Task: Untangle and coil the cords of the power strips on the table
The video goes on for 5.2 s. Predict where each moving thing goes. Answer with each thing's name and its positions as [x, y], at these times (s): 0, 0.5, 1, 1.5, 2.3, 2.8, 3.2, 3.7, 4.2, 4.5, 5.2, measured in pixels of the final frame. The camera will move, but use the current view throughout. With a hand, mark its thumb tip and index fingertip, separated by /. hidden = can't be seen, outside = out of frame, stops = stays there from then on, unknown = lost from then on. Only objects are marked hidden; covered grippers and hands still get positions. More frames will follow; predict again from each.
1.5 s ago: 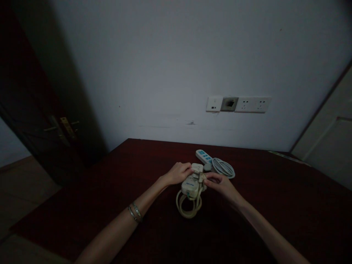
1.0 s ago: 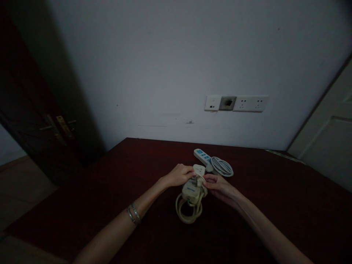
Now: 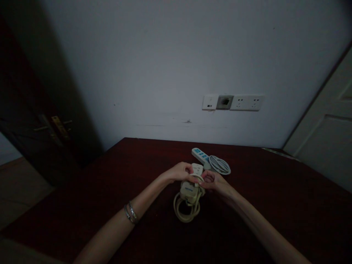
cream power strip with cream cord: [192, 181] [193, 182] [193, 182] [195, 182] [194, 180] [196, 181] [195, 181] [194, 177] [195, 176] [196, 172] [203, 173]
left hand: [199, 183]/[192, 176] [201, 183]/[193, 177] [201, 183]/[193, 178] [201, 188]/[197, 180] [197, 183]/[195, 178] [197, 179]/[195, 178] [197, 180]/[193, 177] [190, 168]/[189, 168] [193, 172]/[194, 173] [196, 176]/[195, 168] [201, 179]/[198, 164]
right hand: [198, 185]/[202, 180] [199, 185]/[204, 180] [197, 183]/[204, 181] [199, 181]/[204, 182] [200, 182]/[203, 180] [203, 178]/[204, 176] [202, 174]/[201, 179] [207, 168]/[206, 171] [202, 174]/[202, 169] [206, 169]/[204, 163] [208, 166]/[207, 162]

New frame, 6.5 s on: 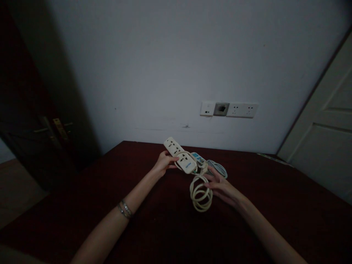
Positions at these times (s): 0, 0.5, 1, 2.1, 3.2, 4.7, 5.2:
cream power strip with cream cord: [179, 154] [182, 160] [189, 169] [193, 168] [193, 174] [192, 182] [192, 181]
left hand: [180, 159]/[174, 153] [181, 164]/[178, 154] [187, 174]/[187, 161] [192, 173]/[191, 155] [188, 168]/[189, 168] [193, 170]/[193, 171] [195, 174]/[192, 173]
right hand: [207, 185]/[202, 167] [210, 173]/[209, 165] [210, 169]/[213, 164] [208, 171]/[206, 164] [208, 171]/[207, 164] [201, 183]/[200, 177] [199, 183]/[199, 178]

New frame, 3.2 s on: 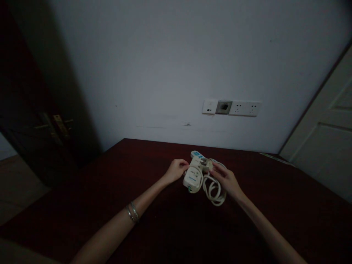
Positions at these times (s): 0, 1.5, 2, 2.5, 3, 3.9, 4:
cream power strip with cream cord: [194, 173] [194, 181] [194, 179] [194, 177] [196, 178] stops
left hand: [189, 166]/[190, 167] [194, 168]/[195, 169] [196, 173]/[194, 171] [196, 178]/[192, 172] [198, 176]/[192, 173] [198, 184]/[193, 176] [198, 184]/[193, 176]
right hand: [209, 170]/[208, 163] [203, 182]/[201, 176] [200, 182]/[200, 176] [197, 183]/[200, 179] [202, 178]/[201, 177] stops

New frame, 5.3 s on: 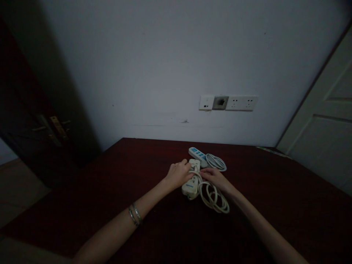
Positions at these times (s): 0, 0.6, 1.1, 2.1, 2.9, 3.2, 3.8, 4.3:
cream power strip with cream cord: [193, 177] [191, 178] [190, 169] [185, 150] [165, 149] [161, 149] [163, 152] [164, 151]
left hand: [194, 175]/[189, 169] [189, 167]/[185, 171] [190, 172]/[189, 171] [185, 160]/[184, 152] [164, 152]/[164, 151] [163, 151]/[162, 151] [163, 156]/[163, 154] [164, 154]/[161, 150]
right hand: [198, 173]/[199, 174] [199, 173]/[199, 173] [195, 166]/[197, 168] [201, 140]/[200, 142] [228, 145]/[226, 144] [221, 147]/[220, 146] [175, 164]/[175, 160] [192, 160]/[191, 160]

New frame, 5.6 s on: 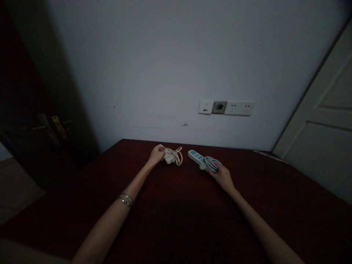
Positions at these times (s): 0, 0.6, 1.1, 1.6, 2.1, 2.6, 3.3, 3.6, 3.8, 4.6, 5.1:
white power strip with blue sockets and grey cord: [201, 161] [200, 152] [178, 187] [179, 188] [179, 189] [181, 191] [179, 193] [178, 193] [178, 192] [177, 188] [178, 187]
left hand: [164, 152]/[166, 150] [166, 142]/[165, 139] [159, 199]/[170, 179] [162, 193]/[171, 180] [179, 184]/[188, 180] [184, 185]/[190, 184] [185, 180]/[190, 178] [183, 178]/[189, 176] [183, 178]/[188, 176] [179, 177]/[186, 169] [188, 173]/[188, 166]
right hand: [209, 170]/[212, 163] [215, 166]/[215, 157] [195, 197]/[190, 181] [196, 198]/[191, 183] [202, 169]/[198, 170] [193, 178]/[189, 179] [191, 182]/[190, 182] [196, 176]/[196, 177] [199, 175]/[199, 175] [213, 150]/[215, 152] [224, 143]/[226, 146]

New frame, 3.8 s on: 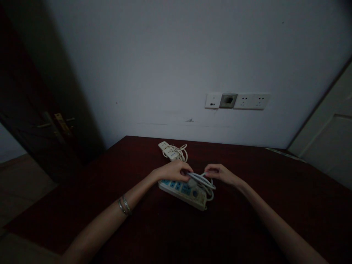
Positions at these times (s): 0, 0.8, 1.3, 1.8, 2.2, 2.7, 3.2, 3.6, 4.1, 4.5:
white power strip with blue sockets and grey cord: [183, 193] [181, 188] [183, 188] [185, 186] [181, 185] [167, 182] [163, 186] [161, 187] [164, 199] [161, 189]
left hand: [188, 178]/[194, 177] [184, 177]/[191, 169] [193, 173]/[194, 166] [198, 193]/[197, 167] [183, 196]/[183, 180] [166, 192]/[171, 177] [163, 194]/[170, 178] [173, 174]/[174, 167] [220, 181]/[220, 186] [203, 169]/[213, 165]
right hand: [206, 175]/[206, 175] [222, 149]/[224, 151] [235, 141]/[237, 145] [239, 125]/[242, 126] [252, 115]/[255, 113] unknown

